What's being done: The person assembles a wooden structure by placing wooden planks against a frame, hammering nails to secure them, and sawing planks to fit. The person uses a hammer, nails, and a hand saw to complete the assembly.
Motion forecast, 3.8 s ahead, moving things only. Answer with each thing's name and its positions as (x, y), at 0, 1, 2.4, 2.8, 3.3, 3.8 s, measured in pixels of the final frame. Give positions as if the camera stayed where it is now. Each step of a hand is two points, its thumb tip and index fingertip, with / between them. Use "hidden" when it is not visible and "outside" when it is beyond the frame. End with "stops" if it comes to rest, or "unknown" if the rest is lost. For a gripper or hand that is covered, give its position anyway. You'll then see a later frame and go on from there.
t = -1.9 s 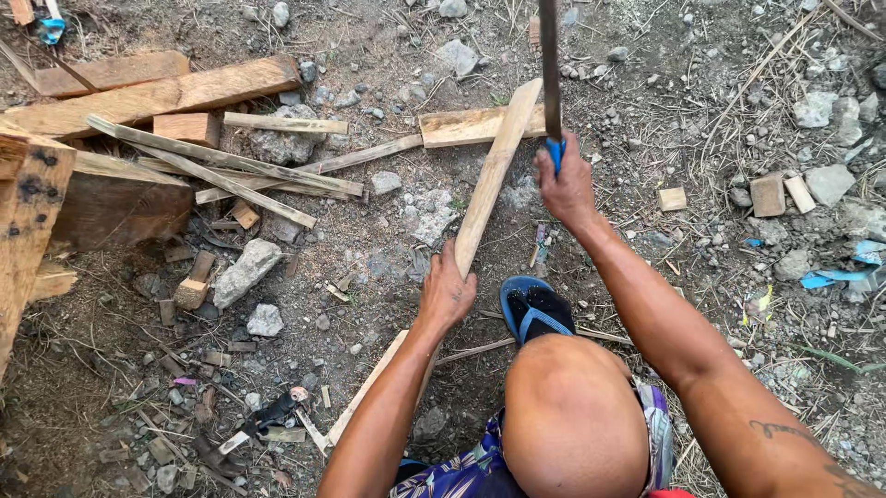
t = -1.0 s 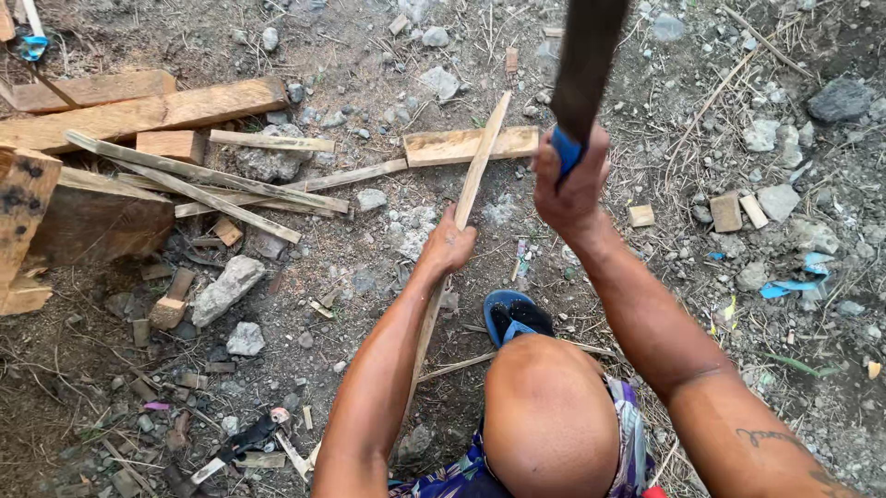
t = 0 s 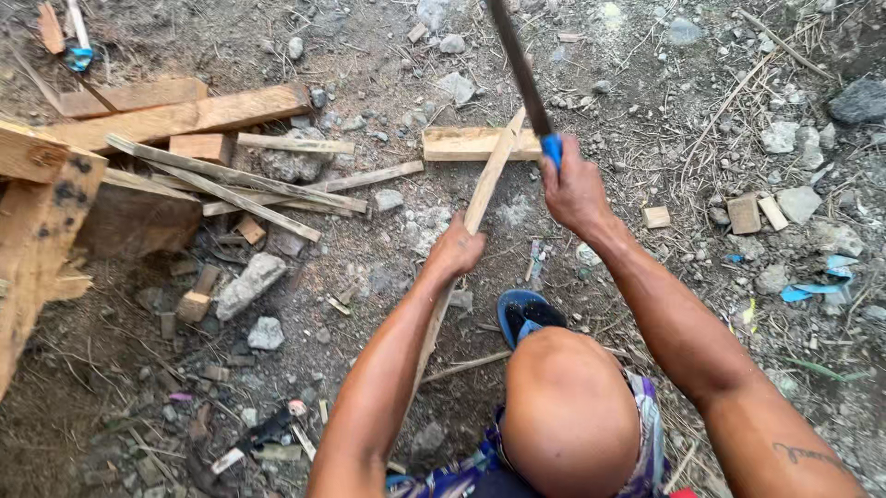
machete with blue handle: (527, 86) (548, 61) (526, 114) (515, 121) (512, 93) (471, 98)
bamboo slat with pointed tip: (460, 256) (460, 259) (459, 249) (394, 272) (454, 297) (453, 297)
left hand: (480, 233)/(466, 208) (483, 235)/(467, 214) (475, 239)/(456, 214) (453, 248)/(420, 195) (477, 207)/(435, 168) (479, 204)/(438, 166)
right hand: (549, 151)/(556, 143) (562, 137)/(573, 106) (539, 179)/(552, 169) (529, 185)/(542, 176) (521, 175)/(536, 148) (497, 165)/(507, 145)

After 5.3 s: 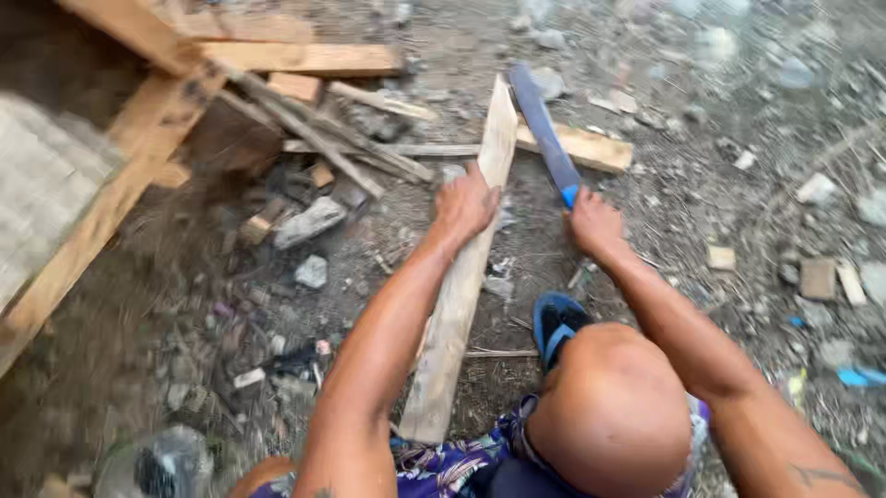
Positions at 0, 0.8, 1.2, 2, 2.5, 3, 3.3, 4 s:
machete with blue handle: (550, 145) (506, 185) stops
bamboo slat with pointed tip: (465, 270) (314, 220) (324, 226) (326, 235) (326, 235) (325, 234) (271, 192) outside
claw hammer with black grip: (270, 369) (270, 369) (270, 369) (265, 278) (384, 264) (383, 276) (324, 254) (57, 127)
clear plastic tub of nails: (156, 468) (156, 468) outside (230, 483) outside stops
left hand: (497, 182)/(466, 153) (203, 365)/(186, 367) (186, 468)/(148, 479) (250, 436)/(250, 425) (254, 448)/(250, 436) (210, 390)/(212, 379) (192, 332)/(184, 331) (41, 281)/(45, 292)
right hand: (561, 195)/(580, 185) (310, 271)/(317, 260) (333, 239)/(349, 200) (259, 319)/(268, 313) (362, 291)/(372, 281) (356, 305)/(365, 288) (286, 287)/(297, 258) outside

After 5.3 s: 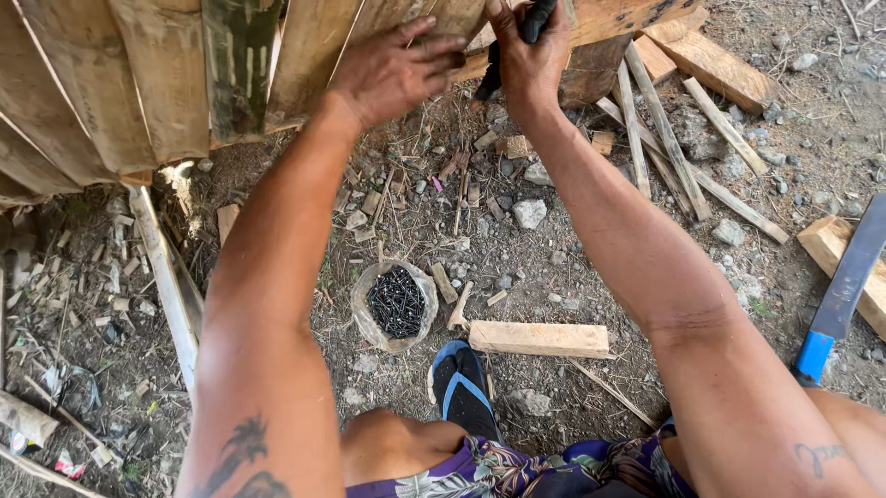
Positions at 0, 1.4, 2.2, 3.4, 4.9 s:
bamboo slat with pointed tip: (450, 21) (409, 30) (405, 26) (403, 34) (445, 31)
claw hammer with black grip: (540, 11) (506, 167) (494, 166) (493, 151) (509, 187)
left hand: (417, 75)/(442, 73) (401, 56)/(414, 64) (385, 55)/(440, 44) (379, 63)/(438, 49) (402, 239)/(400, 226)
right hand: outside/(515, 11) (501, 151)/(521, 130) (503, 142)/(518, 136) (505, 143)/(521, 137) (518, 198)/(537, 191)

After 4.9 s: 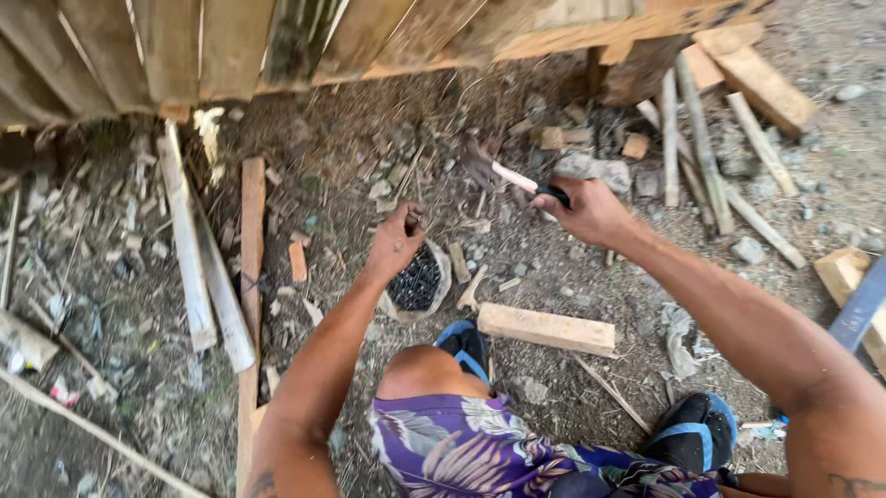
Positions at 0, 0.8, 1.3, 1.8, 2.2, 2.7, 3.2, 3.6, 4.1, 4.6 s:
bamboo slat with pointed tip: (491, 28) hidden hidden hidden (510, 6) (491, 38) (469, 15) outside hidden hidden
claw hammer with black grip: (533, 187) outside outside outside outside outside outside (576, 131) (529, 216) hidden
right hand: (540, 197)/(560, 194) outside outside outside outside outside outside (576, 145)/(577, 132) (470, 226)/(469, 220) (319, 239)/(320, 234)

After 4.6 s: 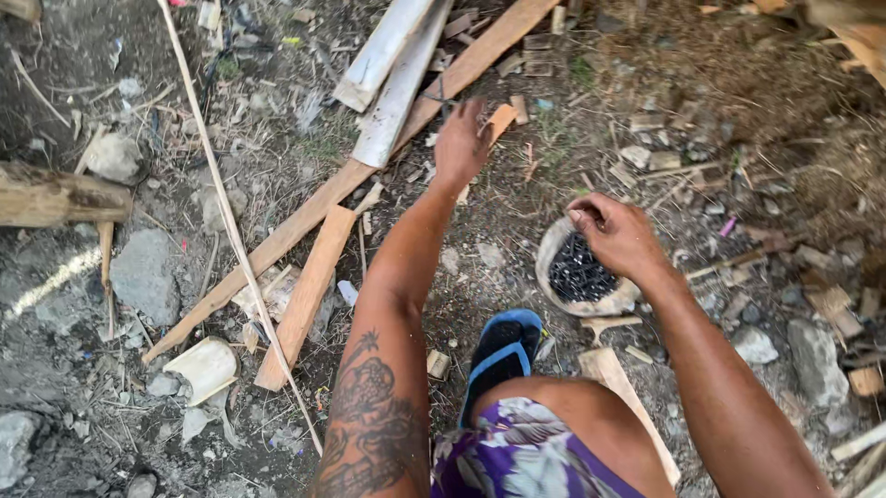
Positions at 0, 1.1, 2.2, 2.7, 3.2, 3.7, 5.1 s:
wide split bamboo slat: (388, 41) (388, 41) (477, 104) (503, 135) (525, 111) (522, 116) outside
split bamboo slat: (408, 76) (464, 91) (540, 100) (696, 171) (753, 179) (801, 332) (801, 332)
left hand: (490, 127)/(480, 99) (417, 116)/(413, 116) (428, 176)/(425, 183) (609, 187)/(614, 194) (528, 197)/(497, 165) (487, 211)/(476, 221) outside
right hand: (575, 217)/(575, 209) (514, 197)/(514, 190) (543, 192)/(543, 174) (642, 253)/(642, 222) (659, 234)/(660, 217) (619, 234)/(609, 215) outside

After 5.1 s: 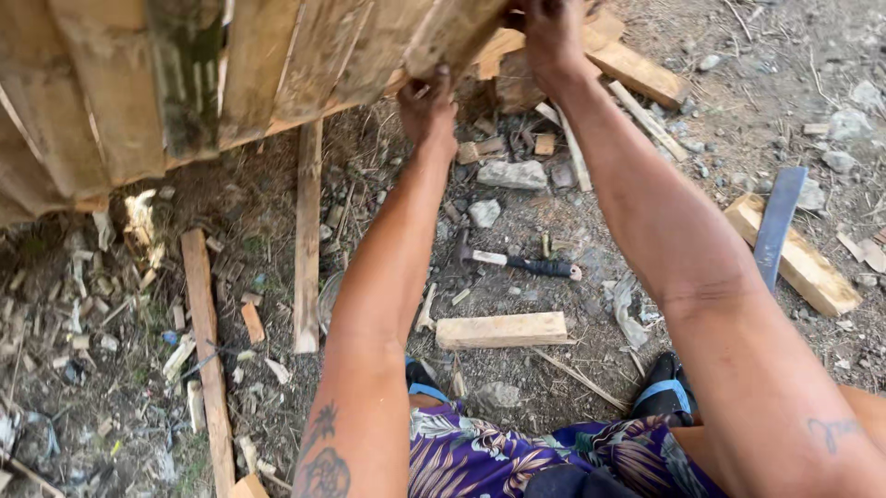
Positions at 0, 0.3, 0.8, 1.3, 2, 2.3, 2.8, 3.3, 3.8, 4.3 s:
machete with blue handle: (771, 246) (771, 246) (771, 246) (771, 246) (733, 265) (688, 178) outside (602, 82) (741, 155) (880, 253)
wide split bamboo slat: (464, 21) (458, 14) outside outside outside outside outside outside outside (794, 246)
left hand: (444, 65)/(422, 75) (436, 72)/(419, 77) (454, 76)/(443, 77) outside outside outside outside outside (549, 37)/outside (743, 276)/(747, 232)
right hand: outside outside outside (616, 67)/(621, 60) (733, 289)/(767, 282) (706, 206)/(731, 183) outside (634, 126)/(642, 110) (770, 177)/(783, 166) (839, 287)/(862, 285)

